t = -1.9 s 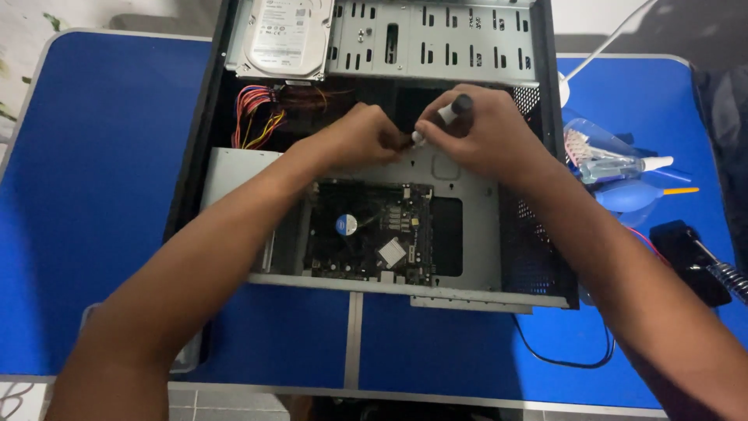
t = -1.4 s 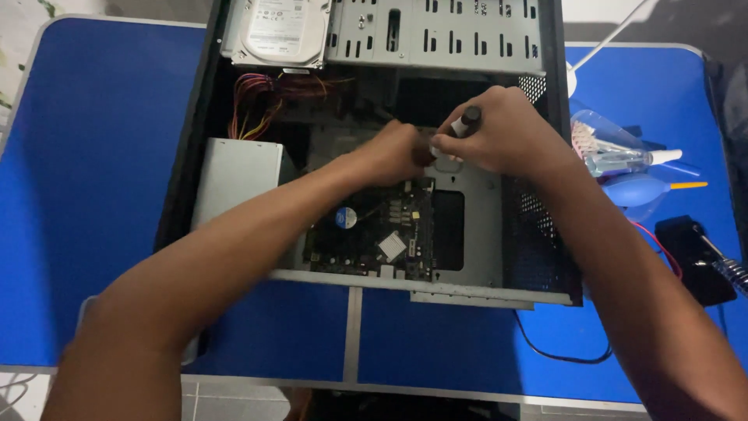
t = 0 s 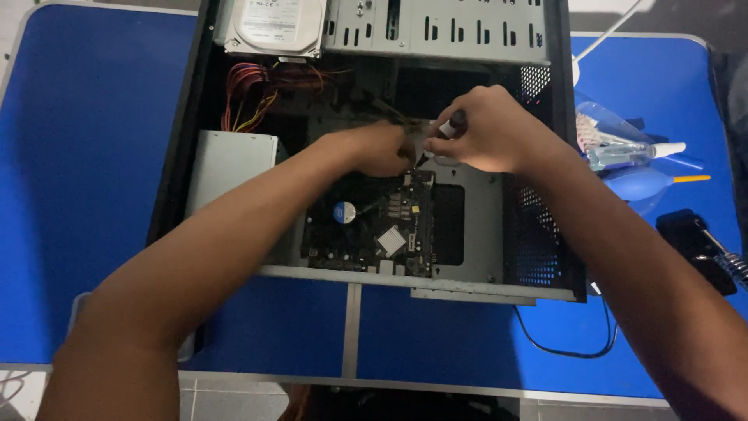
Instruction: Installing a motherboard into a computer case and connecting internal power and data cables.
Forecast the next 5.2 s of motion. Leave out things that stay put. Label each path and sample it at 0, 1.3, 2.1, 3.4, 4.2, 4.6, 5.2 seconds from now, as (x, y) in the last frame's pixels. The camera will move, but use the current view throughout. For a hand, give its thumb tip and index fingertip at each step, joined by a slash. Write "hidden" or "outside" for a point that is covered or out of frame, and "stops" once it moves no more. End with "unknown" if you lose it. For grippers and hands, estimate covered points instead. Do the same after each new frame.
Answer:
black and silver screwdriver: (442, 136) (434, 154) (437, 152) (439, 153) (441, 138) stops
left hand: (412, 163)/(406, 165) (387, 178)/(400, 167) (378, 170)/(386, 163) (416, 170)/(418, 166) (408, 157)/(413, 155) (401, 152)/(415, 152) (401, 155)/(415, 154)
right hand: (422, 143)/(434, 138) (415, 161)/(436, 155) (438, 162)/(431, 150) (438, 164)/(437, 148) (432, 141)/(443, 127) (444, 148)/(442, 139) (446, 147)/(442, 137)

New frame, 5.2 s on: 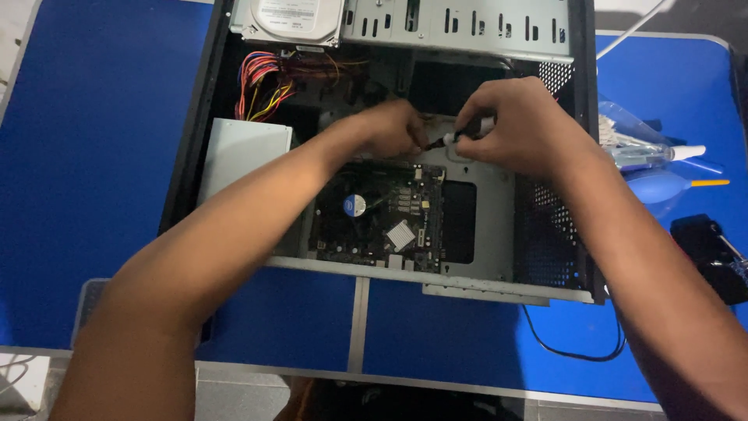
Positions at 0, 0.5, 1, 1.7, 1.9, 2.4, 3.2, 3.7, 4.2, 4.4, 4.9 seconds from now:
black and silver screwdriver: (458, 136) (456, 137) (460, 135) (462, 142) (462, 144) (462, 146) (434, 192) (442, 237) stops
left hand: (414, 151)/(428, 150) (416, 152)/(428, 152) (419, 149)/(435, 144) (398, 156)/(395, 154) (395, 161)/(395, 153) (416, 154)/(402, 153) (388, 154)/(380, 153) (402, 182)/(389, 166) (393, 178)/(393, 164) (389, 176)/(393, 160) (391, 177)/(398, 167)
right hand: (463, 143)/(459, 133) (461, 144)/(457, 137) (464, 143)/(462, 135) (463, 147)/(462, 143) (462, 149)/(461, 146) (468, 167)/(480, 170) (442, 205)/(446, 198) (461, 245)/(467, 251) (460, 242)/(463, 249) (458, 245)/(462, 250) (454, 240)/(457, 246)

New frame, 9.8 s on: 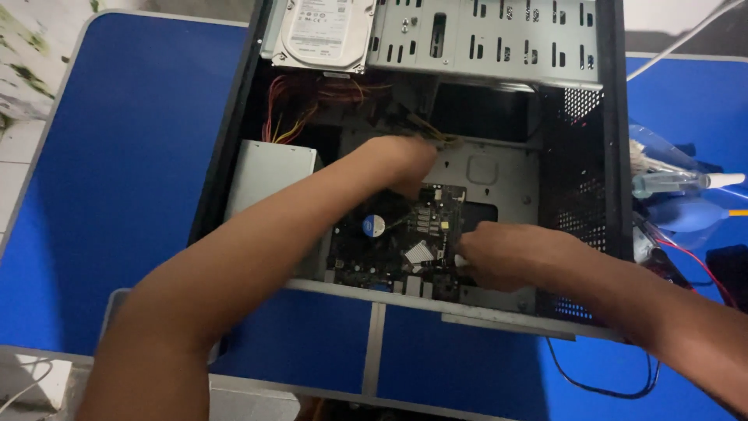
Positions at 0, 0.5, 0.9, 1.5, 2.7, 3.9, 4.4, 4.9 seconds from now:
black motherboard with CPU fan: (397, 236) (396, 238) (398, 236) (398, 236) (397, 236) (407, 213) (443, 185) (525, 55)
black and silver screwdriver: (459, 260) (459, 261) (479, 206) (479, 143) (433, 184) (415, 157) (480, 131) outside
left hand: (412, 195)/(414, 179) (410, 200)/(411, 179) (420, 175)/(412, 163) (431, 134)/(436, 126) (391, 162)/(386, 153) (424, 93)/(402, 123) (394, 5)/(411, 45) (436, 2)/(391, 43)
right hand: (469, 270)/(476, 272) (462, 268)/(486, 273) (479, 218)/(487, 213) (482, 148)/(483, 143) (432, 199)/(449, 186) (433, 177)/(409, 146) (500, 134)/(460, 101) (622, 5)/(602, 10)

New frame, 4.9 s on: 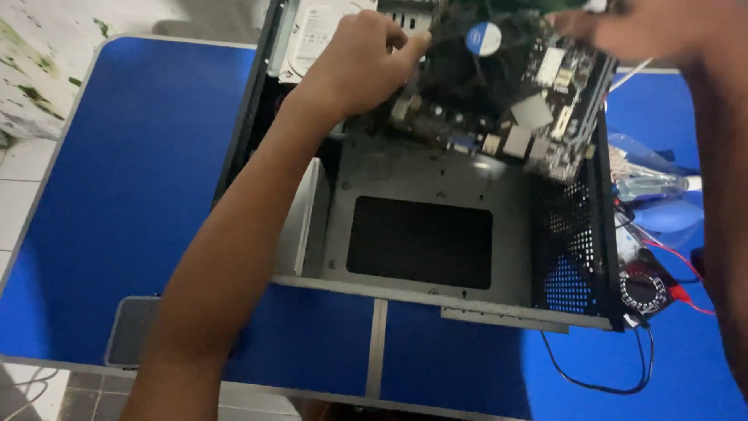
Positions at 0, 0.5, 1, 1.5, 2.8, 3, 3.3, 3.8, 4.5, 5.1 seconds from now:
black motherboard with CPU fan: (505, 80) (512, 75) (503, 66) (503, 63) (505, 60) (504, 63) (504, 62) (505, 63) (500, 103) (464, 185)
black and silver screwdriver: (590, 6) outside outside outside (563, 102) (628, 43) (549, 31) (505, 27) (503, 78) (448, 182)
left hand: (424, 36)/(385, 71) (433, 78)/(399, 112) (429, 72)/(396, 98) (424, 64)/(394, 98) (451, 93)/(444, 95) (423, 54)/(433, 52) (433, 48)/(427, 65) (454, 60)/(435, 48) (434, 48)/(413, 90) (414, 161)/(365, 165)
right hand: (589, 35)/(573, 39) (547, 21)/outside (533, 13)/outside (536, 9)/outside (524, 88)/(504, 94) (579, 42)/(561, 53) (498, 54)/outside (475, 97)/outside (471, 147)/(498, 37) (433, 229)/(447, 126)

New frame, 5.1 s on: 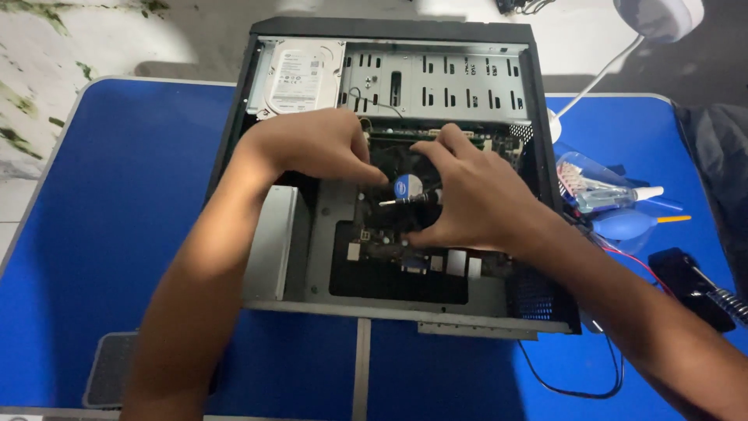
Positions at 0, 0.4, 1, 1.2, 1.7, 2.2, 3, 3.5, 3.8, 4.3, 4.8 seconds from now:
black motherboard with CPU fan: (432, 201) (423, 222) (403, 219) (392, 217) (385, 220) (374, 235) (370, 243) stops
black and silver screwdriver: (417, 199) (403, 217) (376, 209) (367, 210) (359, 210) (350, 226) (352, 231) (426, 171) (432, 168) (422, 191) (420, 194)
left hand: (384, 181)/(339, 187) (375, 203)/(357, 207) (366, 205)/(348, 198) (353, 200)/(339, 190) (346, 194)/(343, 199) (338, 190)/(340, 200) (356, 200)/(345, 196) (369, 180)/(361, 180) (387, 203)/(377, 195) (384, 211)/(374, 197) (382, 215)/(377, 194)
right hand: (406, 243)/(413, 149) (400, 256)/(406, 175) (384, 248)/(389, 179) (374, 247)/(380, 181) (363, 244)/(370, 182) (351, 263)/(357, 198) (355, 271)/(365, 226) (416, 181)/(435, 183) (441, 182)/(449, 194) (439, 198)/(447, 201) (431, 198)/(442, 198)

